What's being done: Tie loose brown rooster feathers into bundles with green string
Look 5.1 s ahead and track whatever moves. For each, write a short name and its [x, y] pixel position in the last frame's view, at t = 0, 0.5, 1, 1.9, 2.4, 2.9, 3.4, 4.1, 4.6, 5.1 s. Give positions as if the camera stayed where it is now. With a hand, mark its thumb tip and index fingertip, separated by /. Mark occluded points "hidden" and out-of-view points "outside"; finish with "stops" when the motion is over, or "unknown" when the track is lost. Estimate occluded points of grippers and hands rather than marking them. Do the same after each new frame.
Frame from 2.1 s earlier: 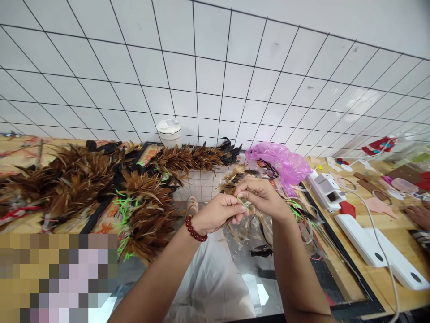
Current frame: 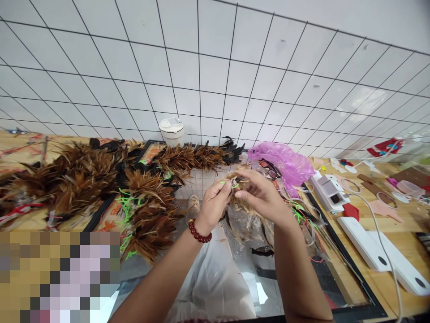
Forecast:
brown feather bundle with green string: [236, 188] [231, 188] [237, 190] [236, 187] [241, 193] [239, 189] [236, 188] [232, 189] stops
left hand: [233, 181]/[236, 191] [228, 180]/[230, 187] [236, 185]/[237, 187] [230, 182]/[228, 183] [241, 192]/[236, 190] [239, 187]/[235, 192] [236, 187]/[232, 186] [233, 186]/[226, 182] [227, 182]/[226, 179] [225, 182]/[225, 180]
right hand: [238, 193]/[234, 174] [234, 185]/[233, 187] [235, 187]/[233, 184] [239, 191]/[231, 185] [245, 186]/[238, 187] [241, 184]/[237, 182] [236, 190]/[235, 191] [236, 189]/[234, 189] [229, 195]/[222, 191] [234, 185]/[230, 185]

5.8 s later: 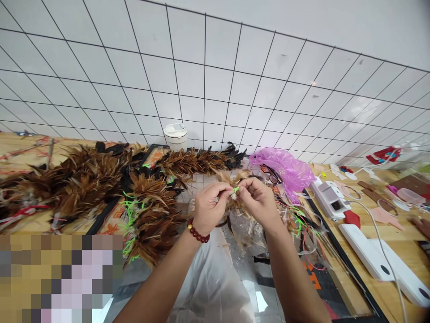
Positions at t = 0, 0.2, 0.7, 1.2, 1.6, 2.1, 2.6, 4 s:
left hand: [231, 192]/[236, 192] [230, 191]/[235, 192] [227, 186]/[226, 186] [224, 181]/[221, 183] [232, 186]/[228, 190] [218, 177]/[217, 187] [220, 181]/[219, 192] [198, 179]/[195, 181]
right hand: [239, 189]/[237, 192] [239, 189]/[237, 183] [232, 196]/[231, 188] [239, 188]/[238, 193] [250, 181]/[252, 183] [238, 184]/[240, 187] [243, 190]/[244, 194] [203, 203]/[204, 204]

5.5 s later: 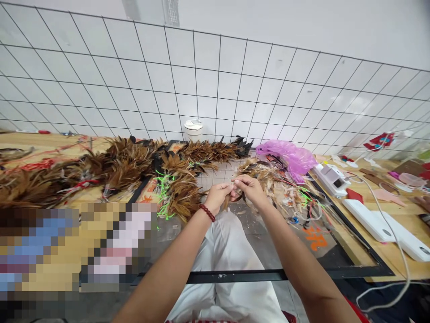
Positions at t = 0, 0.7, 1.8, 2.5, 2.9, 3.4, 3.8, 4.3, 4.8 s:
small bunch of brown and dark feathers: [232, 190] [230, 187] [213, 181] [227, 192] [231, 194] [226, 196] [236, 197] [230, 198] [232, 201]
left hand: [236, 186]/[235, 192] [227, 181]/[226, 183] [216, 178]/[216, 180] [222, 179]/[225, 180] [228, 183]/[228, 185] [228, 182]/[226, 183] [237, 188]/[237, 190] [233, 187]/[232, 186] [242, 191]/[240, 197]
right hand: [236, 182]/[233, 183] [237, 188]/[236, 192] [249, 184]/[248, 186] [233, 194]/[230, 189] [246, 186]/[243, 188] [250, 210]/[253, 211] [253, 177]/[255, 179] [235, 198]/[235, 201] [240, 189]/[239, 189]

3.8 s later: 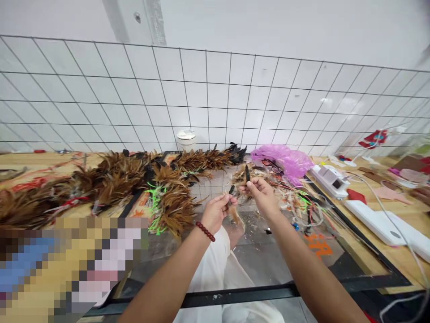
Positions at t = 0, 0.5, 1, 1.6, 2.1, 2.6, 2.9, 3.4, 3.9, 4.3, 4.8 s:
small bunch of brown and dark feathers: [230, 203] [224, 204] [227, 208] [224, 208] [216, 209] [215, 211] [215, 211] [217, 209] [223, 216] [224, 213] [226, 217]
left hand: [232, 193]/[232, 196] [227, 193]/[227, 192] [236, 196]/[235, 202] [229, 192]/[228, 195] [216, 187]/[215, 191] [213, 187]/[213, 190] [216, 187]/[215, 191] [217, 187]/[216, 191] [227, 193]/[227, 195] [225, 191]/[224, 195] [233, 196]/[232, 198]
right hand: [247, 181]/[249, 183] [229, 205]/[229, 208] [234, 194]/[234, 194] [238, 194]/[234, 192] [252, 198]/[248, 200] [239, 191]/[235, 193] [256, 188]/[248, 189] [239, 179]/[235, 178] [234, 215]/[225, 215] [246, 189]/[244, 187] [250, 193]/[250, 195]

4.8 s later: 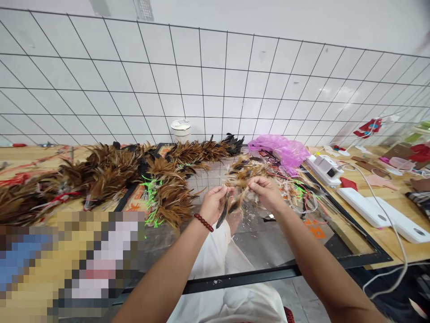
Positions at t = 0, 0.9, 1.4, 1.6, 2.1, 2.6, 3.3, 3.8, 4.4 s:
small bunch of brown and dark feathers: [224, 208] [227, 210] [214, 207] [215, 202] [226, 205] [212, 202] [222, 200] stops
left hand: [230, 187]/[229, 190] [243, 198]/[242, 203] [212, 178]/[212, 184] [212, 178]/[213, 184] [224, 184]/[223, 185] [208, 178]/[209, 183] [222, 184]/[223, 187] stops
right hand: [248, 183]/[248, 186] [236, 192]/[236, 196] [226, 179]/[227, 180] [225, 179]/[225, 181] [225, 191]/[226, 194] [220, 185]/[219, 186] [227, 183]/[230, 185] [223, 189]/[226, 185] [224, 189]/[225, 178]

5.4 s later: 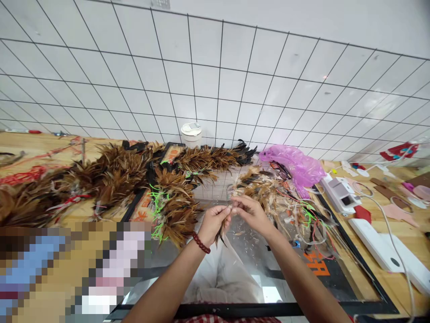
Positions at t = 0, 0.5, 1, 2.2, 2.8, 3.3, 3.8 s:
small bunch of brown and dark feathers: [224, 225] [227, 230] [220, 230] [224, 231] [225, 216] [225, 218] [225, 225]
pile of loose brown feathers: [262, 188] [262, 188] [251, 195] hidden [255, 201] [257, 212] [269, 216]
left hand: [234, 210]/[231, 217] [235, 210]/[235, 217] [225, 206]/[226, 213] [230, 209]/[230, 214] [229, 194]/[230, 201] [229, 194]/[229, 200] [229, 203]/[228, 208]
right hand: [232, 210]/[228, 201] [243, 193]/[239, 192] [252, 190]/[248, 193] unknown

